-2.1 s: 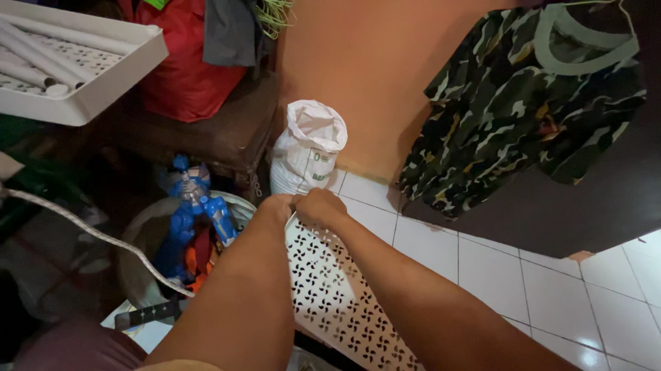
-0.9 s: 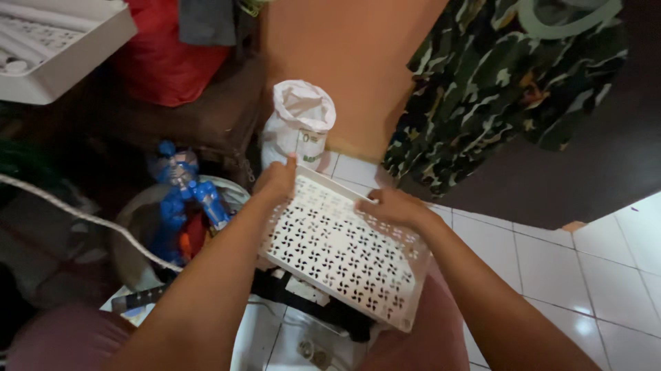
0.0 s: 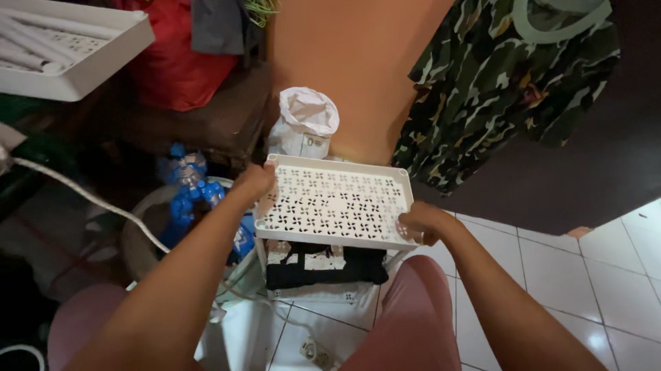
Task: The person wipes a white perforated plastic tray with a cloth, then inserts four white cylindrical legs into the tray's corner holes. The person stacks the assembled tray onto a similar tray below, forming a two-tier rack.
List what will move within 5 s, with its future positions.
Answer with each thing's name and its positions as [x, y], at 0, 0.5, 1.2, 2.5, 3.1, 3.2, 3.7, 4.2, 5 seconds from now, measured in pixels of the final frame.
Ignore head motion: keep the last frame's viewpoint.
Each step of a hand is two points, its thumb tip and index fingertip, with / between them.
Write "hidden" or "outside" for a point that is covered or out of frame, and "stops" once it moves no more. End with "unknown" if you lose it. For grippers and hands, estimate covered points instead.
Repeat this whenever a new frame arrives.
gray-green cloth: hidden outside outside [285, 212] [273, 196] [266, 196] [258, 206] [271, 208] [266, 177]
left hand: [270, 160]/[260, 171] [18, 63]/[1, 41] outside [257, 191]/[262, 213] [255, 200]/[255, 225] [263, 220]/[251, 245] [254, 228]/[254, 248] [256, 194]/[261, 201] [252, 191]/[256, 181]
right hand: [401, 223]/[412, 220] [248, 171]/[246, 131] [141, 147]/[129, 135] [296, 232]/[288, 213] [273, 209]/[272, 188] [268, 213]/[257, 187] [256, 252]/[240, 211] [282, 218]/[281, 191] [276, 185]/[276, 172]

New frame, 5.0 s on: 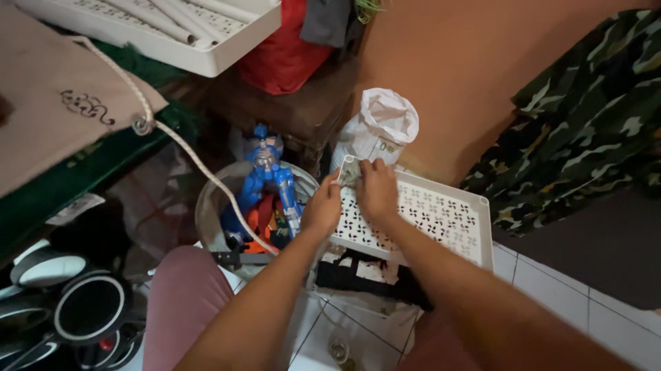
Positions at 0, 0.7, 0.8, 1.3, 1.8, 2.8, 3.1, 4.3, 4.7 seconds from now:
gray-green cloth: [352, 173] [412, 184] [393, 184] [456, 207] [349, 206] [440, 246] [377, 219] [455, 210] [459, 192]
right hand: [357, 182]/[360, 169] [410, 191]/[423, 184] [379, 189]/[390, 182] [456, 227]/[455, 216] [352, 236]/[336, 229] [464, 266]/[440, 260] [381, 240]/[364, 224] [463, 226]/[454, 208] [466, 202]/[461, 188]

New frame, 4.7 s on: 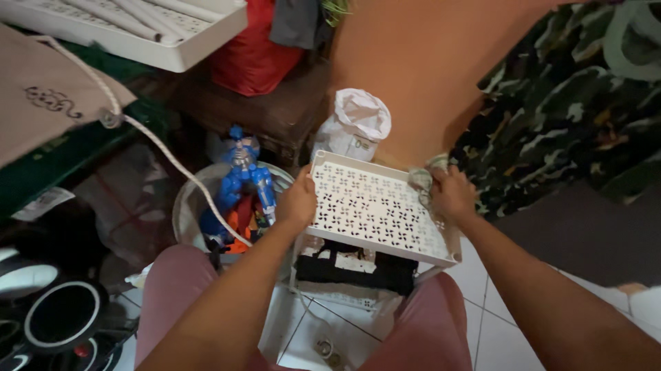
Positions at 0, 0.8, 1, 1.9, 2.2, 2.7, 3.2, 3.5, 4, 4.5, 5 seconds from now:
gray-green cloth: [429, 177] [361, 161] [377, 161] [301, 222] [288, 167] [105, 88] outside outside stops
white cylindrical leg: [145, 18] [145, 18] [145, 18] [145, 18] [145, 18] [145, 18] [145, 18] [145, 18] [141, 23] outside [341, 77]
left hand: [310, 177]/[313, 165] [301, 178]/[304, 170] [285, 171]/[284, 179] [246, 185]/[259, 181] [269, 190]/[262, 166] [54, 110]/[12, 77] [35, 52]/outside [71, 41]/outside [113, 73]/[94, 29] [101, 64]/[77, 20] [290, 149]/[300, 139]
right hand: [437, 188]/[432, 175] [364, 173]/[362, 163] [378, 162]/[382, 150] [334, 228]/[311, 235] [297, 156]/[289, 151] [215, 120]/[198, 110] [227, 113]/[214, 110] [152, 17]/[158, 14] [158, 32]/[175, 10] [223, 21]/[207, 17] [330, 171]/[314, 174]

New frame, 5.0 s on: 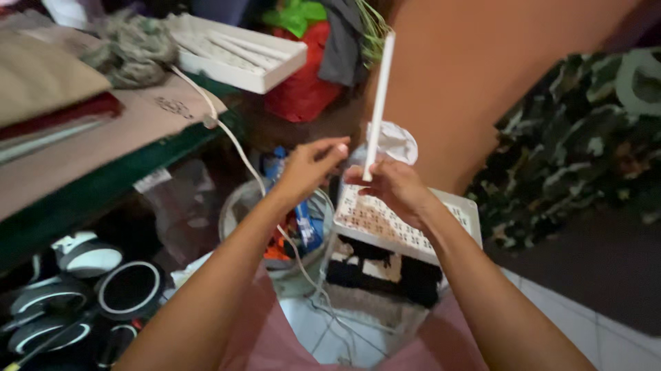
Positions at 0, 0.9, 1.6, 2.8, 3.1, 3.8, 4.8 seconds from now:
white cylindrical leg: [379, 106] [381, 175] [372, 172] [350, 181] [366, 169] [355, 182] [348, 183]
left hand: [343, 148]/[348, 144] [333, 222]/[337, 223] [333, 219]/[338, 225] [317, 173]/[333, 173] [375, 123]/[380, 151] [384, 134]/[356, 150] [259, 67]/[238, 46]
right hand: [371, 167]/[357, 169] [350, 214]/[352, 205] [344, 215]/[348, 206] [337, 224]/[346, 215] [342, 208]/[345, 193] [346, 182]/[342, 193] [367, 138]/[360, 126]

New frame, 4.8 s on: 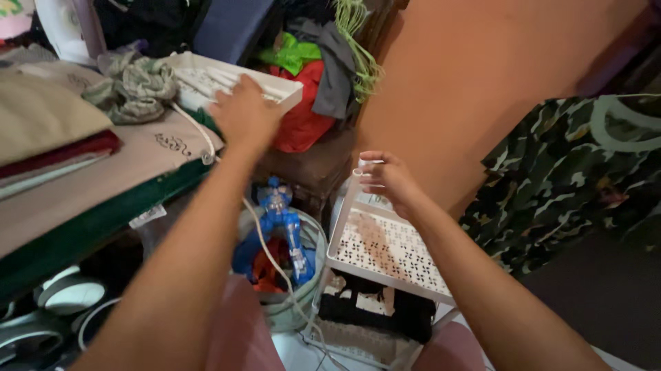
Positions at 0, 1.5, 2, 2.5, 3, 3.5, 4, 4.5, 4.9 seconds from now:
white cylindrical leg: [201, 87] [443, 154] [405, 172] [384, 170] [382, 163] [372, 163] [366, 172] [369, 167] [372, 165]
left hand: [266, 104]/[247, 85] [359, 140]/[372, 138] [358, 209]/[365, 210] [356, 205]/[358, 204] [351, 207]/[354, 205] [353, 215]/[355, 201] [350, 220]/[350, 218] [354, 207]/[364, 210] [357, 203]/[365, 204]
right hand: [368, 171]/[362, 160] [440, 132]/[420, 141] [386, 158]/[376, 177] [362, 167]/[366, 184] [360, 173]/[361, 184] [358, 177]/[359, 190] [355, 181]/[356, 193] [357, 160]/[361, 174] [358, 161]/[364, 173]

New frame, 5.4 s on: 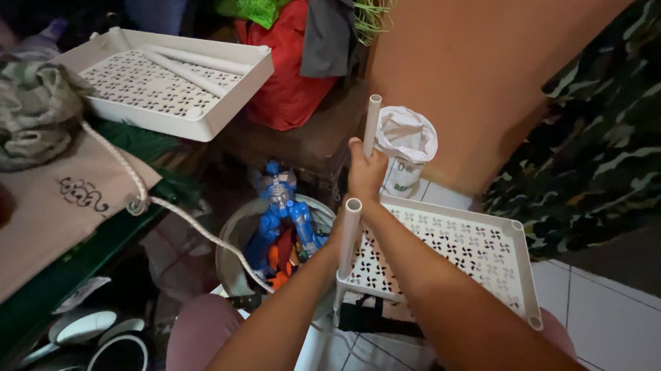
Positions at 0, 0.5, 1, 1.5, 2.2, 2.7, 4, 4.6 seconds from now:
white cylindrical leg: [186, 74] [186, 74] [182, 65] outside [562, 135] [558, 179] [572, 185] [556, 187]
left hand: [359, 203]/[360, 196] [354, 213]/[357, 206] [177, 41]/[151, 32] [159, 20]/outside [486, 234]/[473, 199] [474, 251]/[481, 218] stops
right hand: [353, 139]/[357, 161] [342, 156]/[352, 160] [329, 59]/[337, 33] [376, 93]/[372, 77] [543, 153]/[517, 168] [552, 178]/[520, 202] [546, 186]/[521, 216] [534, 190]/[515, 213]

